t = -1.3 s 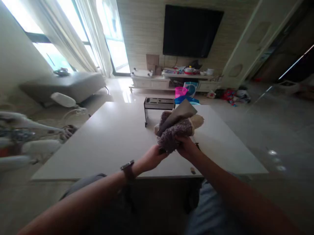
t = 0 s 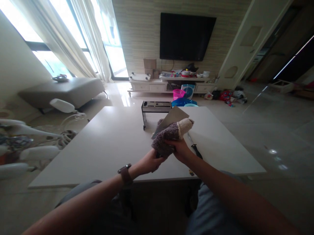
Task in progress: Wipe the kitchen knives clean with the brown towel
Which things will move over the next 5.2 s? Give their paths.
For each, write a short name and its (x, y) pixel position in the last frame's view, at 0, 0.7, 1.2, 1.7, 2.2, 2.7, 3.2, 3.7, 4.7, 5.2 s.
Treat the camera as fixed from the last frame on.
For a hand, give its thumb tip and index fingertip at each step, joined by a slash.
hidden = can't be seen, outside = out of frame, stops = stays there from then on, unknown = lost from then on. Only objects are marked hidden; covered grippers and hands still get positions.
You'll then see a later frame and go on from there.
steel cleaver with black handle: (168, 124) (167, 126) (167, 125) (169, 125) (172, 135) (169, 137) (169, 127) (154, 116) (168, 120) (168, 117)
brown and cream fluffy towel: (172, 134) (170, 136) (170, 136) (172, 135) (194, 119) (196, 119) (198, 119) (180, 126) (186, 124) (169, 134)
left hand: (170, 157)/(165, 155) (168, 157)/(165, 154) (169, 159)/(164, 156) (170, 158)/(165, 155) (172, 161)/(167, 162) (165, 166)/(155, 168) (159, 147)/(155, 151) (154, 138)/(150, 143) (156, 142)/(152, 143) (159, 151)/(162, 141)
right hand: (164, 141)/(168, 132) (164, 141)/(166, 134) (164, 142)/(166, 135) (165, 139)/(168, 133) (189, 121)/(189, 117) unknown

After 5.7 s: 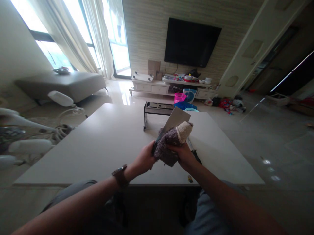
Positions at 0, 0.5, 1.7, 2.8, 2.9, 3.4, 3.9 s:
steel cleaver with black handle: (173, 123) (172, 125) (168, 134) (161, 154) (160, 154) (160, 155) (163, 134)
brown and cream fluffy towel: (172, 142) (172, 144) (179, 138) (182, 140) (181, 141) (181, 141) (190, 130)
left hand: (159, 155)/(161, 149) (160, 156)/(161, 151) (160, 155)/(157, 153) (147, 158)/(144, 158) (147, 158)/(144, 159) (146, 157)/(143, 158) (149, 147)/(145, 147)
right hand: (166, 146)/(170, 137) (166, 148)/(169, 140) (175, 137)/(176, 133) (180, 146)/(179, 135) (178, 146)/(177, 135) (179, 148)/(177, 137) (186, 130)/(186, 126)

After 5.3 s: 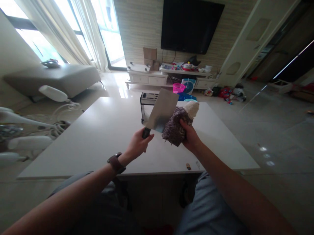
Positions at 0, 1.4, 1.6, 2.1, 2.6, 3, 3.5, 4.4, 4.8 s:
steel cleaver with black handle: (160, 114) (168, 112) (169, 112) (169, 113) (169, 133) (166, 132) (166, 132) (167, 127) (166, 127)
brown and cream fluffy towel: (179, 123) (168, 131) (167, 132) (170, 130) (190, 118) (183, 123) (180, 126) (187, 120) (179, 124)
left hand: (155, 135)/(149, 137) (158, 145)/(158, 139) (159, 146)/(158, 140) (157, 146)/(157, 141) (158, 148)/(157, 145) (157, 147)/(156, 145) (158, 148)/(158, 145) (158, 143)/(153, 143) (159, 145)/(156, 144)
right hand: (179, 120)/(176, 118) (162, 133)/(166, 127) (161, 136)/(166, 128) (165, 131)/(168, 126) (185, 118)/(186, 115) (178, 123)/(180, 120) (176, 125)/(177, 122) (184, 118)/(184, 115) (176, 122)/(178, 119)

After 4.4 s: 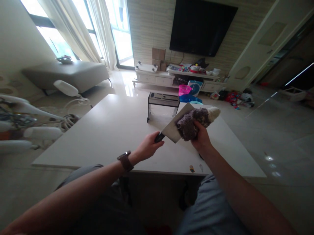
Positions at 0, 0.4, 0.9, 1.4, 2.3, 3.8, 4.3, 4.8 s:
steel cleaver with black handle: (174, 127) (173, 128) (176, 127) (174, 132) (172, 133) (164, 140) stops
brown and cream fluffy towel: (194, 122) (186, 125) (199, 120) (191, 123) (192, 122) (186, 132) stops
left hand: (164, 142)/(159, 142) (165, 145)/(162, 143) (165, 143)/(161, 142) (166, 146)/(164, 144) (163, 146)/(162, 143) (151, 142)/(149, 142) stops
right hand: (191, 120)/(192, 117) (183, 124)/(185, 120) (196, 117)/(195, 116) (189, 122)/(190, 118) (190, 120)/(190, 117) (182, 138)/(182, 126) (181, 138)/(182, 126) (184, 138)/(182, 127)

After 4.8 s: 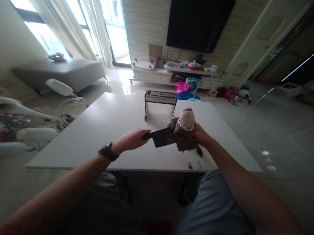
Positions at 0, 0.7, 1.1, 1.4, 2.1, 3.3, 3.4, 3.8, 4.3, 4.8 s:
steel cleaver with black handle: (163, 137) (165, 133) (163, 132) (163, 133) (164, 120) (174, 114) (173, 114) (175, 126) (169, 122) (170, 119)
brown and cream fluffy towel: (184, 129) (189, 123) (188, 120) (188, 121) (187, 121) (173, 131) (172, 132) (198, 116) (180, 126) (201, 117)
left hand: (150, 140)/(148, 141) (152, 138)/(149, 138) (152, 139)/(148, 138) (152, 139)/(150, 139) (155, 135)/(153, 134) (163, 142)/(161, 140) (164, 143)/(162, 139) (164, 144)/(161, 143) (162, 143)/(161, 140) (163, 141)/(158, 140)
right hand: (181, 136)/(179, 124) (186, 130)/(187, 120) (184, 123)/(185, 117) (184, 124)/(186, 118) (184, 118)/(184, 116) (171, 130)/(174, 126) (168, 131)/(172, 127) (194, 114)/(194, 111) (176, 124)/(178, 121) (201, 112)/(198, 110)

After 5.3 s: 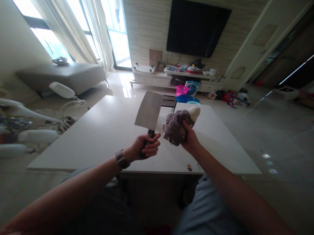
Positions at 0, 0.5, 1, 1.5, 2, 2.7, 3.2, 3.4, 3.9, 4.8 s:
steel cleaver with black handle: (149, 113) (162, 124) (167, 126) (149, 116) (158, 124) (160, 111) (155, 81) (156, 82) (163, 89) (161, 110)
brown and cream fluffy towel: (179, 125) (170, 133) (199, 118) (166, 140) (168, 142) stops
left hand: (154, 142)/(150, 140) (164, 156)/(156, 158) (166, 151)/(154, 156) (158, 136)/(151, 140) (161, 142)/(158, 144) (150, 125)/(151, 136) (154, 140)/(156, 139) (153, 139)/(156, 137) (154, 142)/(159, 140) (156, 145)/(163, 139)
right hand: (181, 120)/(176, 120) (168, 133)/(169, 128) (196, 115)/(196, 114) (167, 136)/(169, 131) (157, 143)/(152, 139) (167, 113)/(164, 113) (166, 71)/(170, 69) (166, 70)/(171, 69) (170, 82)/(175, 79) (189, 135)/(194, 132)

